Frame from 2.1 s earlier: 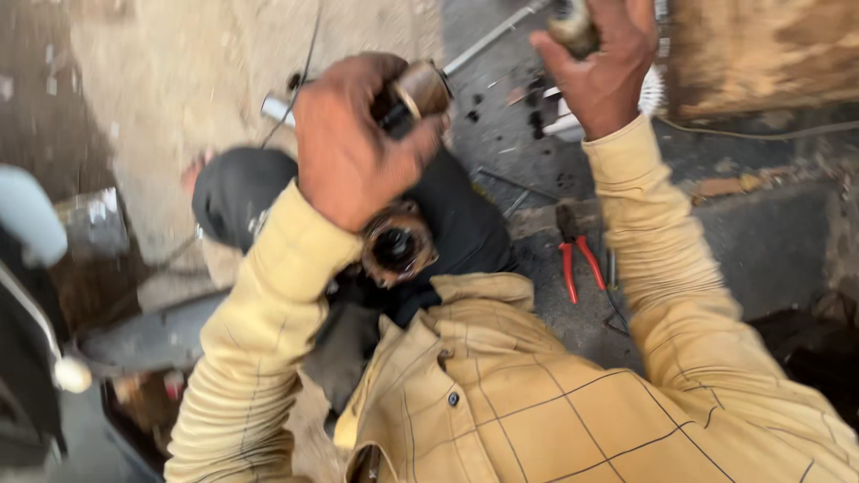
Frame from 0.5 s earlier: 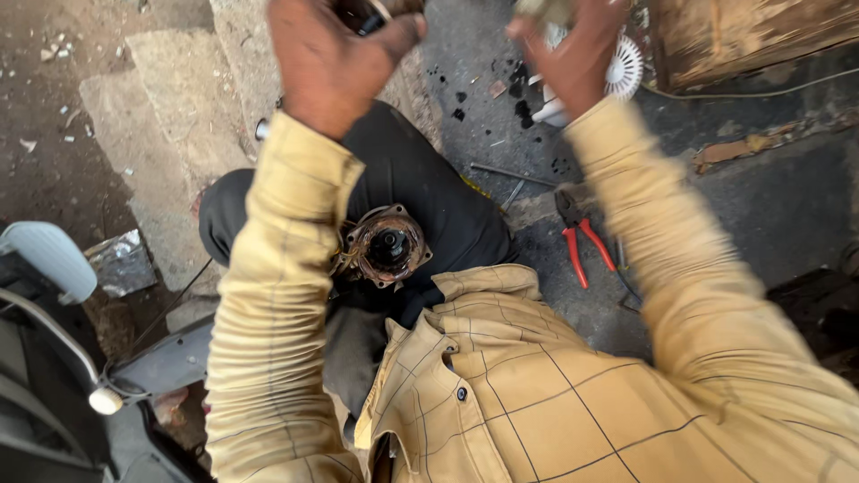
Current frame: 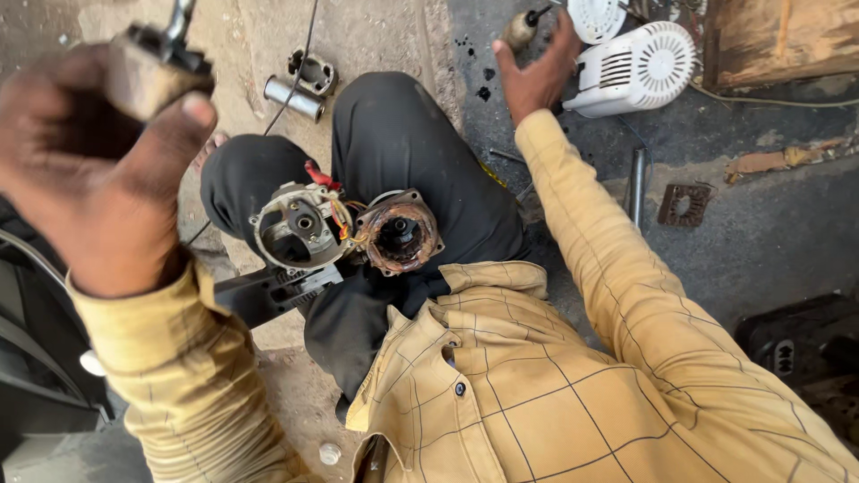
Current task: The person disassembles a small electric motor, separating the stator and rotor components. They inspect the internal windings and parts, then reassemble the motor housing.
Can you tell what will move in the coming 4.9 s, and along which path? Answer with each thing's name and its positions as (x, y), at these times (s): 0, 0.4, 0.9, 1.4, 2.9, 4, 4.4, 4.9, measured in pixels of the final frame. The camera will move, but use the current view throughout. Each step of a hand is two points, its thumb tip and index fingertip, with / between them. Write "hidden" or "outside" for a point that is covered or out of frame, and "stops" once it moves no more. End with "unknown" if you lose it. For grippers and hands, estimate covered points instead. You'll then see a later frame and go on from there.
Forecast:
metal rotor with long shaft: (158, 75) (191, 112) (286, 106) (204, 181) hidden hidden hidden hidden
motor stator with copper windings: (399, 233) (399, 233) (399, 233) (399, 233) (381, 251) (344, 247) (347, 249) (350, 255)
left hand: (198, 121)/(144, 84) (227, 137)/(173, 112) (312, 135)/(251, 83) (246, 205)/(175, 156) (328, 324)/(308, 315) (379, 304)/(346, 287) (367, 303)/(343, 312) (375, 326)/(357, 307)
right hand: (501, 46)/(560, 13) (479, 81)/(468, 46) (358, 85)/(310, 16) (421, 122)/(420, 63) (403, 271)/(383, 214) (390, 269)/(360, 212) stops

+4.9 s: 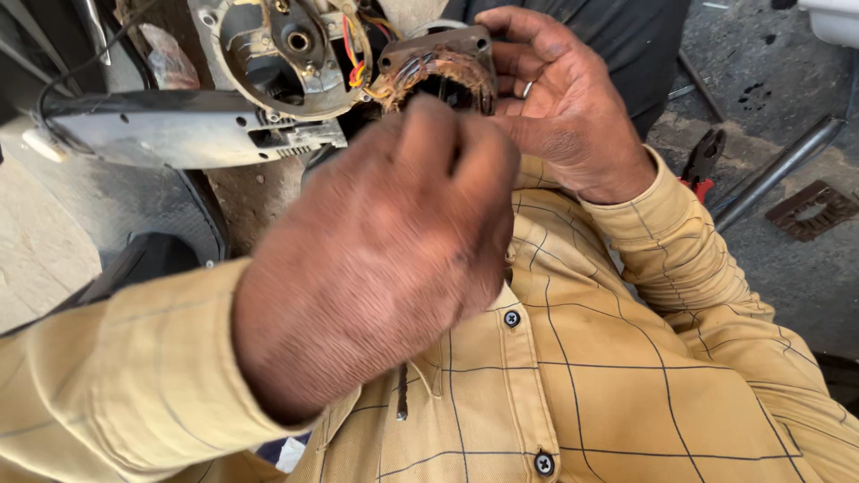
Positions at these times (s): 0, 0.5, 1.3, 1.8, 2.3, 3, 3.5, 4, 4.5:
metal rotor with long shaft: hidden hidden hidden hidden hidden hidden (402, 84) (413, 65) (413, 66)
motor stator with copper windings: (436, 78) (427, 61) (416, 61) (411, 46) (406, 31) (414, 51) (420, 65) (412, 50) (417, 52)
left hand: (437, 213)/(430, 171) (485, 190)/(439, 162) (502, 187)/(474, 142) (447, 108)/(428, 86) (471, 125)/(445, 99) (466, 111)/(445, 87) (431, 166)/(384, 93) (417, 124)/(392, 105) (410, 116)/(385, 112)
right hand: (494, 131)/(481, 16) (488, 127)/(487, 23) (476, 106)/(479, 14) (486, 116)/(478, 1) (472, 106)/(477, 2) (477, 116)/(474, 6) (465, 113)/outside (464, 118)/outside (478, 116)/(473, 6)

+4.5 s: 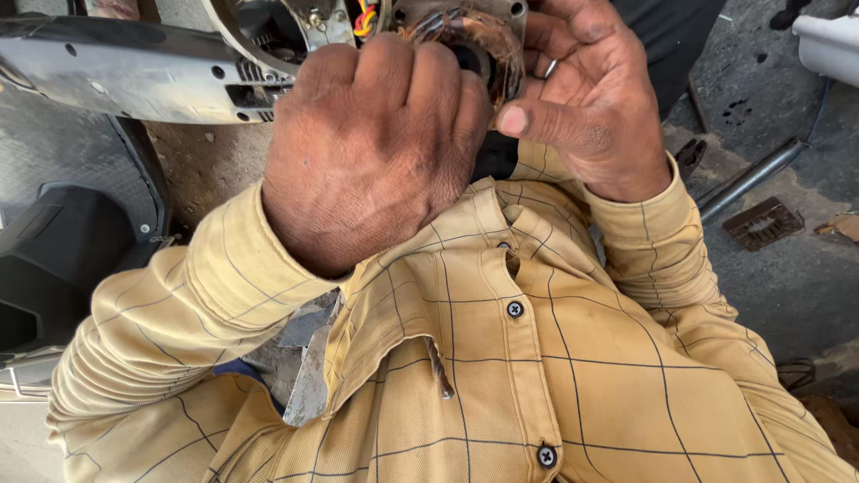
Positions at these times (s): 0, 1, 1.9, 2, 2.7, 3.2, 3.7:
metal rotor with long shaft: (466, 60) (501, 59) (504, 69) (497, 65) (514, 70) (508, 66) hidden
motor stator with copper windings: (466, 43) (496, 56) (492, 63) (497, 62) (515, 66) (508, 63) (532, 45)
silver motor end housing: (293, 30) (293, 30) (293, 30) (293, 30) outside outside (416, 31)
left hand: (451, 113)/(428, 106) (447, 117)/(444, 95) (452, 129)/(444, 61) (375, 76)/outside outside (345, 16)/outside (488, 95)/(505, 26)
right hand: (516, 121)/(526, 0) (570, 31)/(520, 32) (566, 30)/outside (583, 19)/outside (597, 20)/outside (592, 17)/outside (583, 18)/outside

